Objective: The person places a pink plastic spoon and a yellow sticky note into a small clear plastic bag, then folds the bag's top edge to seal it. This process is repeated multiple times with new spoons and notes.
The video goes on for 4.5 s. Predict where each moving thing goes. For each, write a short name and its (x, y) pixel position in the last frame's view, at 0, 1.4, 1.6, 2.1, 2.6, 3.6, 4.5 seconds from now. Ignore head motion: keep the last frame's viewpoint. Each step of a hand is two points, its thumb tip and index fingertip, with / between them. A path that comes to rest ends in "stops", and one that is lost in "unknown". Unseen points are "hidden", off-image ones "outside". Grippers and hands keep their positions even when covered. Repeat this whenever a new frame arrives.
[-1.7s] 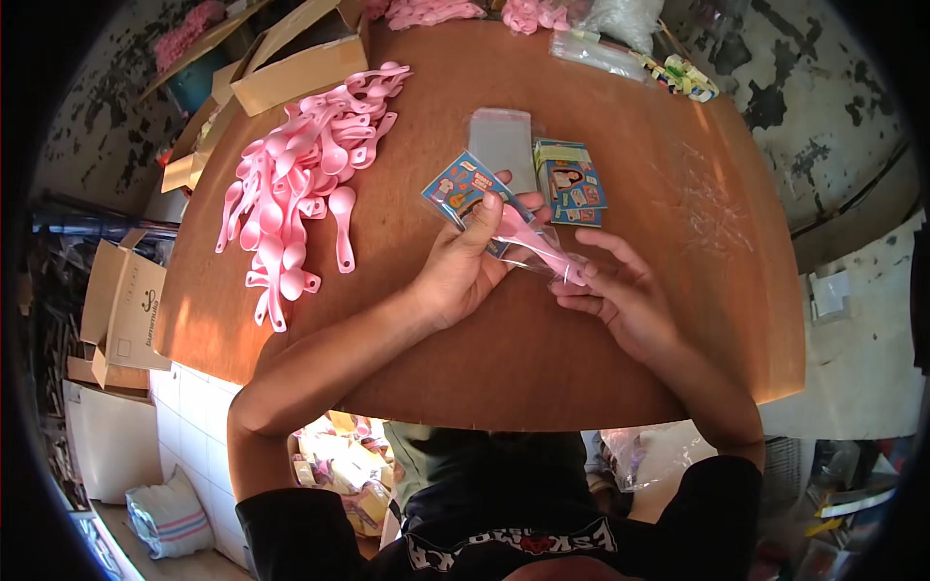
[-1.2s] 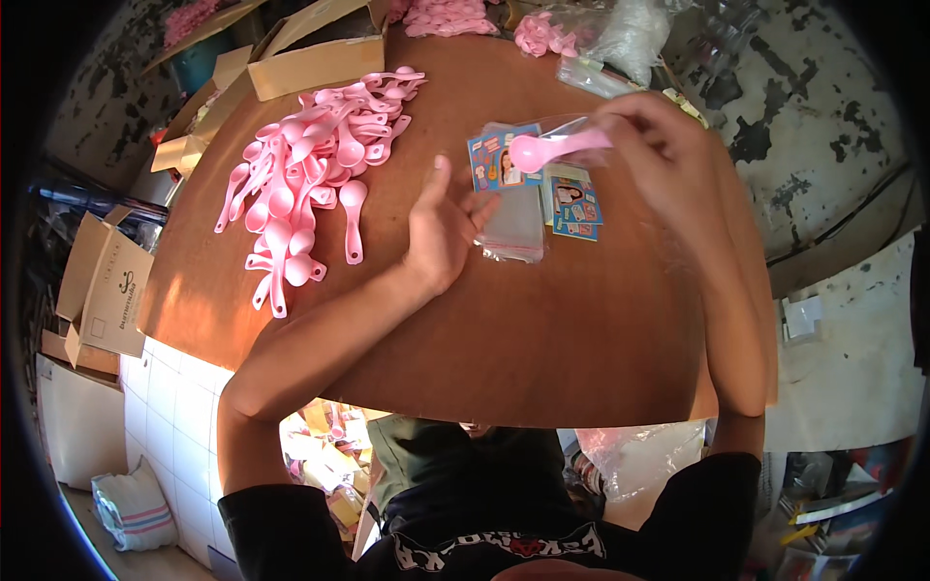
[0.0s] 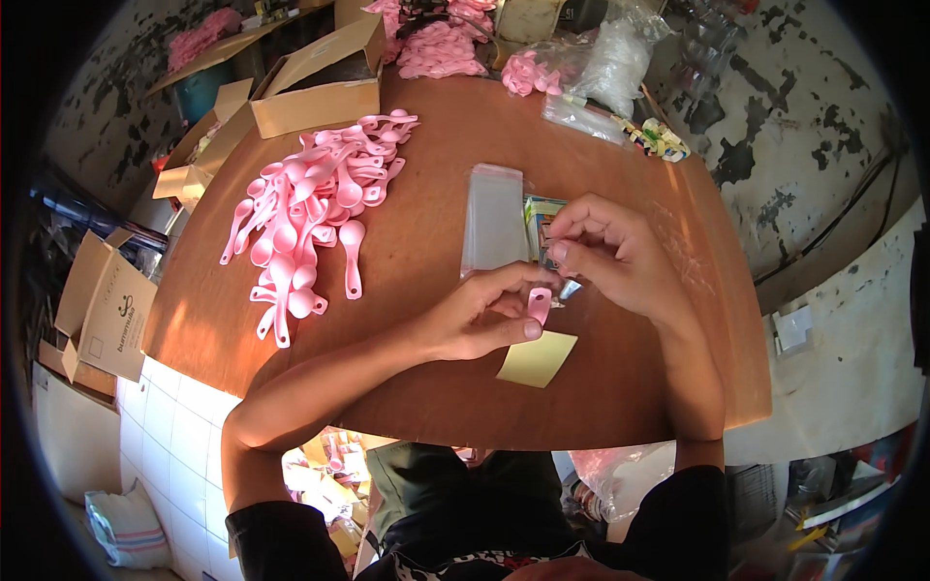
pink plastic spoon: (538, 311) hidden (522, 307) (520, 296) (596, 236) (529, 295) (530, 303)
yellow-backed printed card: (536, 357) (515, 358) (526, 349) (524, 333) (608, 278) (535, 338) (533, 347)
small clear plastic bag: (543, 322) (535, 318) (540, 314) (534, 305) (610, 248) (540, 315) (539, 328)
left hand: (542, 334)/(560, 298) (515, 283)/(519, 232) (526, 279)/(531, 240) (525, 271)/(528, 255) (500, 253)/(512, 221) (526, 274)/(536, 265) (506, 285)/(527, 288)
right hand: (559, 253)/(554, 238) (731, 189)/(729, 196) (689, 231)/(688, 222) (565, 296)/(556, 269) (634, 233)/(626, 222) (577, 286)/(570, 271) (585, 301)/(571, 296)

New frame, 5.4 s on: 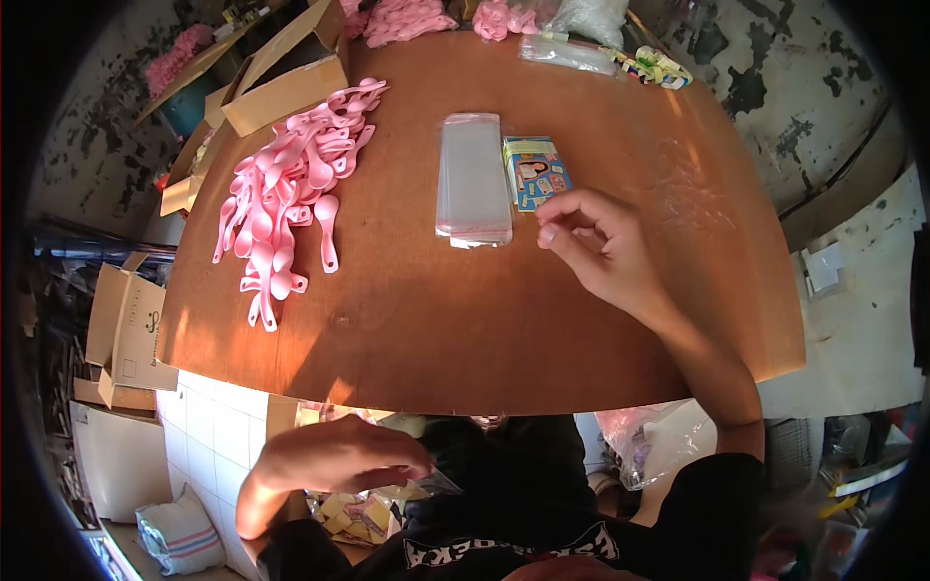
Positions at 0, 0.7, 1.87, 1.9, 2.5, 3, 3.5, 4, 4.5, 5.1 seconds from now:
pink plastic spoon: (327, 229) (327, 229) (327, 229) (327, 229) (327, 229) (327, 229) (327, 229) (409, 179) (543, 121) (483, 205)
yellow-backed printed card: (539, 176) (539, 176) (503, 156) (496, 153) (451, 232) (448, 252) (461, 282) (446, 280) (463, 268) (463, 277)
small clear plastic bag: (474, 174) (474, 174) (465, 216) (462, 216) (455, 236) (456, 249) (474, 242) (457, 243) (464, 253) (469, 260)
left hand: (410, 485)/(422, 475) (425, 363)/(443, 341) (462, 214)/(454, 171) (465, 217)/(458, 173) (464, 217)/(463, 177) (491, 244)/(475, 171) (498, 260)/(489, 191) (489, 248)/(472, 167) (495, 244)/(482, 177) (495, 255)/(483, 177)
right hand: (545, 233)/(545, 219) (487, 265)/(491, 224) (563, 137)/(562, 131) (553, 132)/(552, 126) (486, 222)/(473, 207) (498, 234)/(477, 225) (380, 227)/(356, 203) (420, 200)/(421, 181) (578, 95)/(598, 58) (505, 157)/(504, 144)

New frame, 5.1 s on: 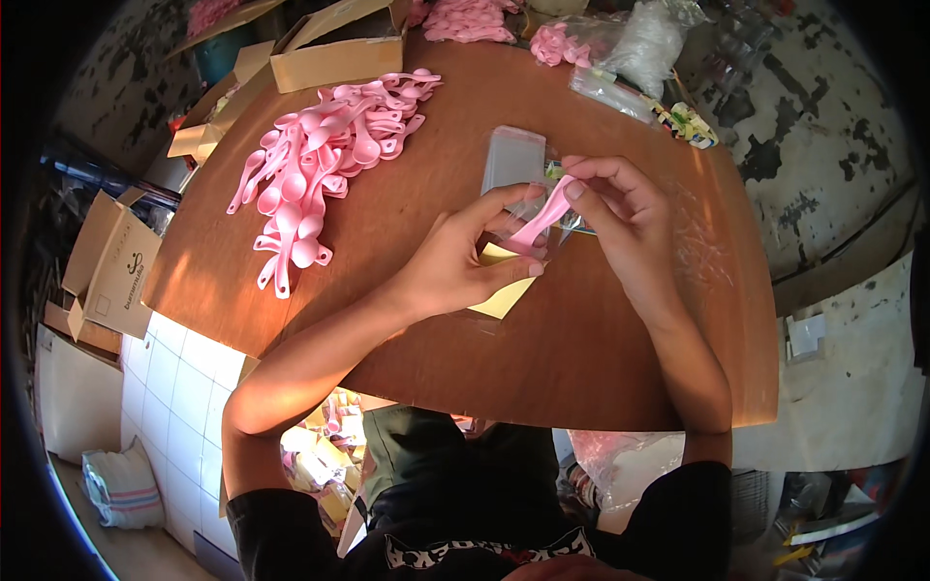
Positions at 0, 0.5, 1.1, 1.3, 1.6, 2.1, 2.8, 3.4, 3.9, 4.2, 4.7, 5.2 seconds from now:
pink plastic spoon: (541, 221) (538, 168) (511, 249) (514, 256) hidden hidden hidden (530, 203) (519, 244) (529, 259) (539, 260) hidden
yellow-backed printed card: (501, 283) (553, 183) (488, 312) (490, 321) (489, 335) (485, 337) (500, 305) (548, 254) (544, 288) (542, 310) (548, 312) (539, 320)
small clear plastic bag: (513, 269) (555, 166) (501, 286) (506, 291) (501, 314) (504, 315) (517, 278) (553, 229) (551, 255) (545, 285) (550, 303) (541, 314)
left hand: (535, 270)/(538, 195) (520, 219)/(485, 135) (519, 219)/(536, 217) (518, 229)/(535, 226) (524, 259)/(538, 236) (521, 278)/(542, 253) (514, 232)/(522, 200) (508, 229)/(501, 157) (530, 260)/(542, 237) (536, 265)/(544, 259) (529, 258)/(543, 251) (508, 267)/(527, 267)
right hand: (572, 183)/(571, 171) (595, 141)/(588, 124) (554, 216)/(543, 199) (559, 225)/(552, 213) (557, 237)/(554, 224) (554, 239)/(568, 236) (702, 196)/(704, 198) (582, 211)/(581, 195) (583, 205)/(571, 203) (576, 264)/(565, 255) (586, 270)/(581, 259) (583, 285)/(571, 281)

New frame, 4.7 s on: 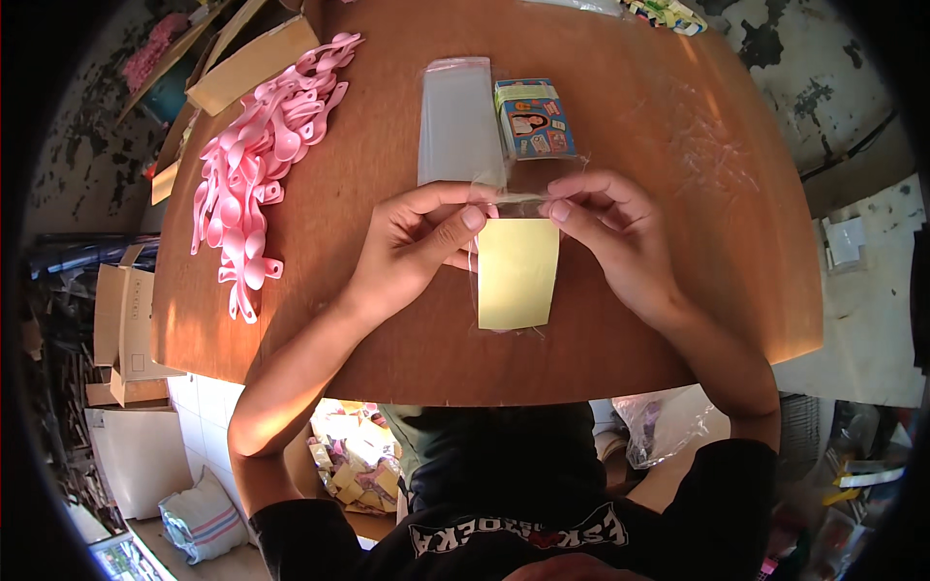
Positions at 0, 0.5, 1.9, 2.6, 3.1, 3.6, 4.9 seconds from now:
small clear plastic bag: (517, 261) (508, 278) hidden hidden hidden hidden hidden
small clear plastic bag: hidden hidden (461, 130) (461, 130) (461, 130) (461, 130) (468, 176)
left hand: (474, 214)/(496, 199) (455, 231)/(477, 224) (418, 490)/(418, 458) (572, 476)/(632, 449) outside (363, 433)/(363, 415) (410, 186)/(427, 169)
right hand: (557, 210)/(548, 197) (557, 230)/(538, 229) (517, 250)/(506, 235) (498, 233)/(477, 207) (493, 234)/(473, 210) (482, 241)/(474, 202) (482, 163)/(486, 154)

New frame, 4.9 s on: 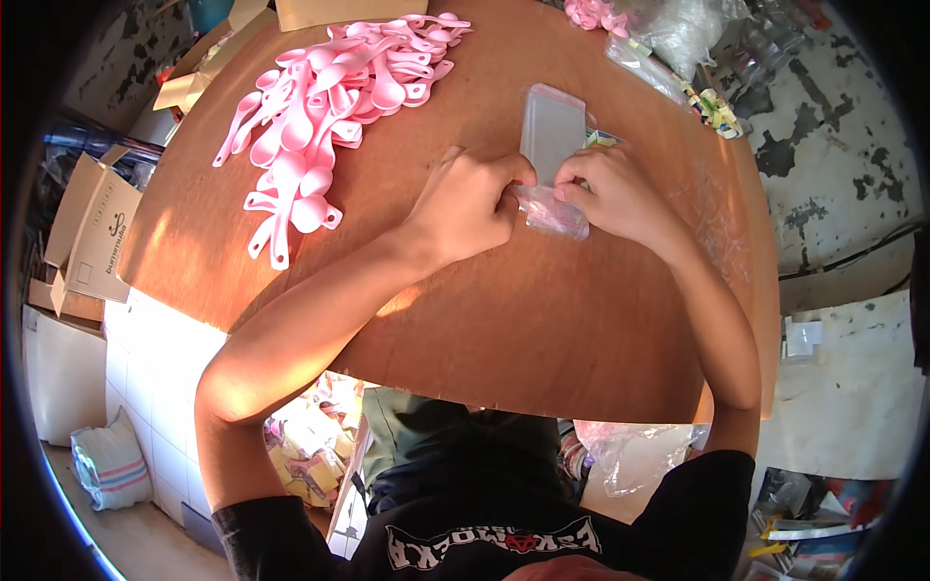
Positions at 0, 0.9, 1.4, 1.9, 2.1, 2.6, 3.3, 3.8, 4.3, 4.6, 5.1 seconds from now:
yellow-backed printed card: (603, 147) (603, 147) (603, 147) (603, 147) (603, 147) (615, 178) (651, 119) (726, 90) (742, 92) (759, 82) (630, 141)
small clear plastic bag: (545, 200) (552, 195) (546, 178) (553, 208) (544, 221) (544, 206) (556, 193) (596, 162) (605, 157) (614, 158) (539, 234)
left hand: (503, 189)/(527, 181) (534, 203)/(552, 165) (521, 191)/(548, 179) (553, 232)/(583, 184) (552, 243)/(572, 218) (553, 183)/(555, 160) (561, 173)/(564, 137) (681, 102)/(694, 73) (681, 98)/(694, 68) (681, 111)/(683, 71) (583, 193)/(583, 148)
right hand: (565, 194)/(568, 188) (580, 201)/(578, 202) (613, 182)/(614, 181) (594, 231)/(601, 224) (588, 241)/(593, 234) (633, 215)/(634, 195) (726, 151)/(713, 138) (800, 126)/(787, 113) (806, 135)/(795, 119) (835, 144)/(829, 125) (719, 174)/(713, 166)

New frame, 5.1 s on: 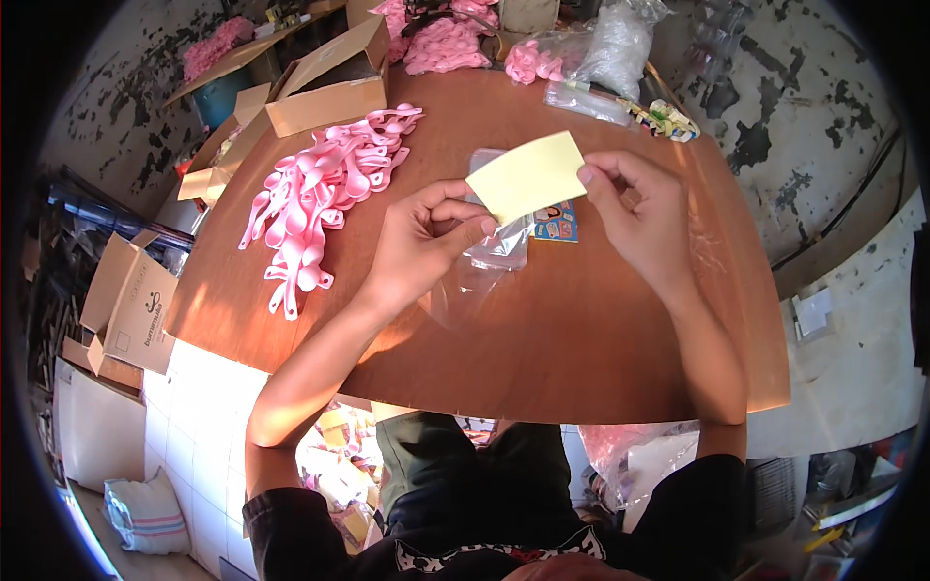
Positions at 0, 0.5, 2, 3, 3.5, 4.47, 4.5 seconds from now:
yellow-backed printed card: (527, 176) (549, 262) (495, 318) (484, 274) (476, 280) (486, 307) (484, 307)
small clear plastic bag: (472, 269) (470, 314) (519, 296) (491, 250) (482, 264) (499, 288) (498, 287)
pink plastic spoon: hidden hidden hidden (438, 188) (560, 294) (580, 187) (577, 186)
left hand: (486, 227)/(485, 194) (502, 279)/(507, 252) (537, 303)/(543, 248) (506, 249)/(493, 187) (505, 253)/(494, 197) (521, 291)/(521, 227) (521, 291)/(521, 227)
right hand: (586, 173)/(585, 169) (596, 255)/(593, 253) (568, 270)/(564, 250) (478, 230)/(471, 208) (592, 319)/(587, 298) (598, 172)/(618, 125) (593, 173)/(613, 127)

